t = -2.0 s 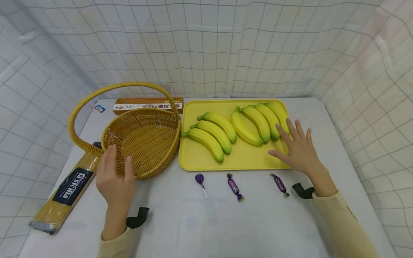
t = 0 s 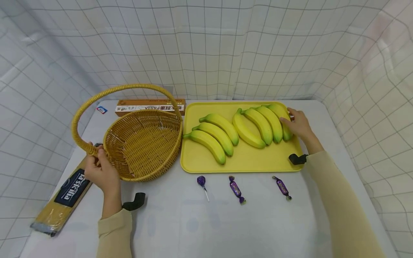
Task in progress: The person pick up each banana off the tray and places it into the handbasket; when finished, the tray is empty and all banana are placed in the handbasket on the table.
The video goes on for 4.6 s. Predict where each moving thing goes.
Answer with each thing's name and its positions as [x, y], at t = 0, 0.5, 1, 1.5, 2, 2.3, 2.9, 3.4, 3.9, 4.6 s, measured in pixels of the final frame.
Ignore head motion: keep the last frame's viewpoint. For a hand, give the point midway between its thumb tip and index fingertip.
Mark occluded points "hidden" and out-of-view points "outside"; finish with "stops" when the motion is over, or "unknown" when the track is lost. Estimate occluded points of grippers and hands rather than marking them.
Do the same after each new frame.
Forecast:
yellow banana with green tips: [284, 117] [283, 117] [285, 116] [281, 116] [251, 121] [224, 121] [160, 126] [149, 126] stops
right hand: [277, 112] [277, 114] [281, 112] [276, 113] [246, 118] [220, 120] [156, 124] [143, 124] [145, 124] [148, 124]

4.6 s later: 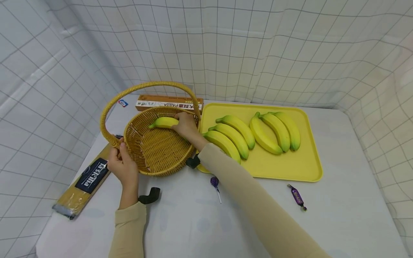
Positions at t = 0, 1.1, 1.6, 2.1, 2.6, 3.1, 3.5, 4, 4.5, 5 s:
right hand: [166, 121] [165, 121] [188, 130] [239, 124] [286, 110] [292, 115] [288, 119] [286, 122] stops

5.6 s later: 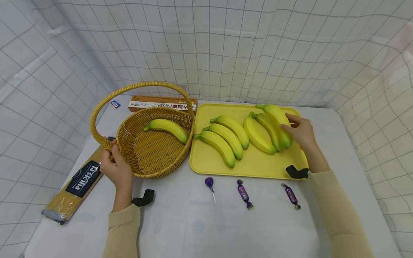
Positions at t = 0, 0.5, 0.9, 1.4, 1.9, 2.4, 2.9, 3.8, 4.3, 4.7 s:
yellow banana with green tips: [281, 120] [261, 124] [232, 124] [185, 123] [157, 125] [159, 133] [160, 133] [164, 135] stops
right hand: [277, 119] [256, 123] [229, 124] [184, 124] [155, 125] [155, 132] [158, 136] [155, 132] [184, 133] [216, 128]

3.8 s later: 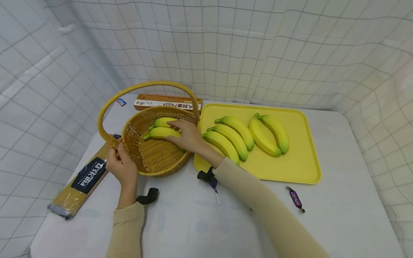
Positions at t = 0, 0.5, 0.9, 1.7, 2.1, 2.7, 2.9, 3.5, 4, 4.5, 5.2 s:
yellow banana with green tips: [279, 129] [279, 129] [279, 129] [279, 129] [279, 129] [279, 129] [279, 129] [279, 129] [279, 128] [285, 123] [274, 121]
right hand: [161, 130] [189, 133] [221, 128] [273, 119] [274, 120] [272, 125] [272, 126] [272, 127] [272, 127] [279, 122] [267, 120]

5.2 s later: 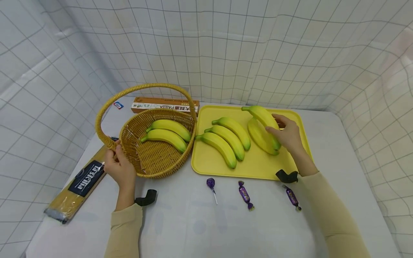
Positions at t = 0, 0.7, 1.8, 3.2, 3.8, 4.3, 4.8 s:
yellow banana with green tips: [268, 121] [200, 124] [155, 140] [157, 144] [161, 145] stops
right hand: [262, 121] [196, 126] [150, 139] [150, 139] [196, 134] [248, 126] [258, 127]

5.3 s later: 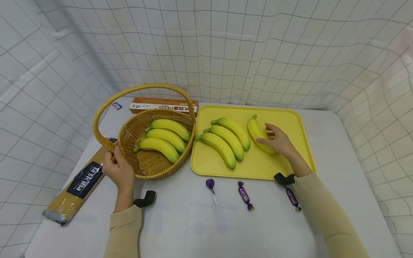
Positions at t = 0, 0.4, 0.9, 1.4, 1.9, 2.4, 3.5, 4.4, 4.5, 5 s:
yellow banana with green tips: [257, 136] [257, 136] [258, 136] [257, 131] [232, 134] [193, 139] [141, 153] stops
right hand: [254, 131] [254, 133] [253, 136] [252, 133] [230, 137] [192, 145] [142, 162] [142, 165] [142, 165] [138, 157]

